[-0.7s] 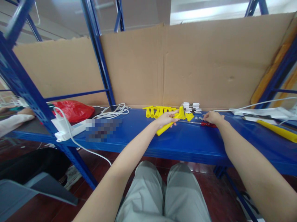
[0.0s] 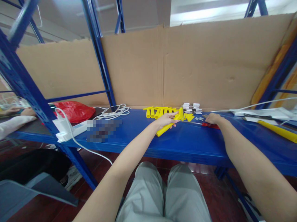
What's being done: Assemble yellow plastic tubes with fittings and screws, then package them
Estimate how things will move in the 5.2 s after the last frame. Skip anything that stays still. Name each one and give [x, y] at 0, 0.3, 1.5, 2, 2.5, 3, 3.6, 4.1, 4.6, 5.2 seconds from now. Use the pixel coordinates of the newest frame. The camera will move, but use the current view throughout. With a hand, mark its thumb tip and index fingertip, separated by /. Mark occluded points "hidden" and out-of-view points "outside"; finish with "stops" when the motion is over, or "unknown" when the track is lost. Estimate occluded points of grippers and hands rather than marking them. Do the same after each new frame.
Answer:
right hand: [205, 120]/[206, 120] [204, 117]/[204, 119] [179, 116]/[181, 115] [178, 117]/[181, 116] [178, 114]/[181, 115] [178, 113]/[182, 114] [178, 114]/[181, 115] [177, 112]/[181, 114] [178, 110]/[181, 112] [177, 112]/[178, 113]

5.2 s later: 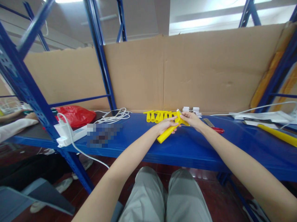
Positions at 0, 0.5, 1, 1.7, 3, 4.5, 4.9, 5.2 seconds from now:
yellow T-shaped plastic tube: [169, 131] [169, 127] [160, 120] [161, 122] [163, 126] stops
red-handled screwdriver: [217, 130] [217, 130] [217, 130] [204, 129] [200, 116] stops
left hand: [179, 125]/[179, 115] [177, 119]/[177, 110] [164, 113]/[164, 108] [165, 115]/[162, 109] [171, 120]/[169, 112] [171, 119]/[172, 114] stops
right hand: [177, 116]/[178, 117] [179, 113]/[178, 112] [202, 127]/[205, 127] [205, 132]/[204, 130] [202, 118]/[201, 116] stops

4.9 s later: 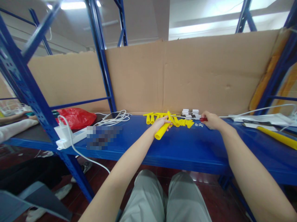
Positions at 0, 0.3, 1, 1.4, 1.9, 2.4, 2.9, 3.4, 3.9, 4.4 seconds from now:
yellow T-shaped plastic tube: [163, 129] [163, 129] [160, 129] [157, 130] [157, 130] [157, 130] [156, 130] [154, 132] stops
red-handled screwdriver: [199, 119] [199, 120] [196, 121] [192, 122] [191, 119] [192, 117] [191, 120] [191, 121] [191, 122] [192, 125]
left hand: [170, 122]/[171, 116] [171, 122]/[171, 116] [167, 124]/[166, 114] [163, 122]/[162, 114] [163, 122]/[161, 114] [163, 123]/[161, 115] [163, 124]/[161, 116] stops
right hand: [202, 121]/[202, 119] [202, 122]/[202, 119] [200, 125]/[200, 122] [193, 124]/[195, 123] [193, 122]/[193, 120] [193, 119]/[194, 119] [194, 122]/[196, 121] [194, 123]/[195, 122] [195, 124]/[195, 127] [193, 127]/[194, 130]

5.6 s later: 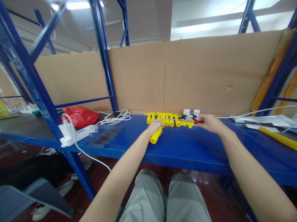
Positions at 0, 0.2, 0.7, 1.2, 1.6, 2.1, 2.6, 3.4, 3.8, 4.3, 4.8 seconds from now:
red-handled screwdriver: [193, 121] [193, 120] [192, 121] [192, 124] [192, 119] [191, 121] [192, 119] [192, 117] stops
right hand: [196, 124]/[198, 123] [196, 121]/[196, 122] [195, 123]/[198, 122] [193, 127]/[196, 124] [197, 120]/[195, 119] [196, 124]/[198, 121] [195, 114]/[202, 117] [197, 116]/[203, 113] [197, 112]/[204, 112] [198, 111]/[205, 111] [197, 110]/[204, 114]

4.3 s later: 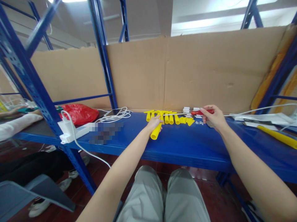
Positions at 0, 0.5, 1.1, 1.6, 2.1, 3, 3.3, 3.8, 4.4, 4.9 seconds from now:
right hand: [197, 108]/[204, 109] [197, 108]/[203, 112] [198, 107]/[206, 113] [195, 110]/[205, 111] [198, 107]/[206, 109] [196, 112]/[202, 109] [196, 109]/[203, 111] [199, 106]/[205, 112] [204, 104]/[202, 110] [205, 103]/[202, 111]

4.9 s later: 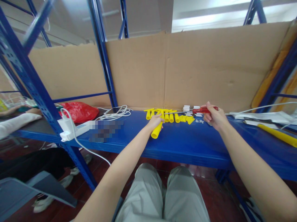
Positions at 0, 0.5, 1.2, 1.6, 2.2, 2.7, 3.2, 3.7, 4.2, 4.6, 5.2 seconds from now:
right hand: [205, 101]/[202, 109] [202, 105]/[199, 105] [197, 105]/[200, 110] [200, 106]/[200, 108] [193, 109]/[198, 110] [194, 109]/[199, 111] [190, 112]/[197, 115] [190, 114]/[198, 116] [193, 112]/[198, 116] [193, 118]/[196, 118] [196, 115]/[201, 110]

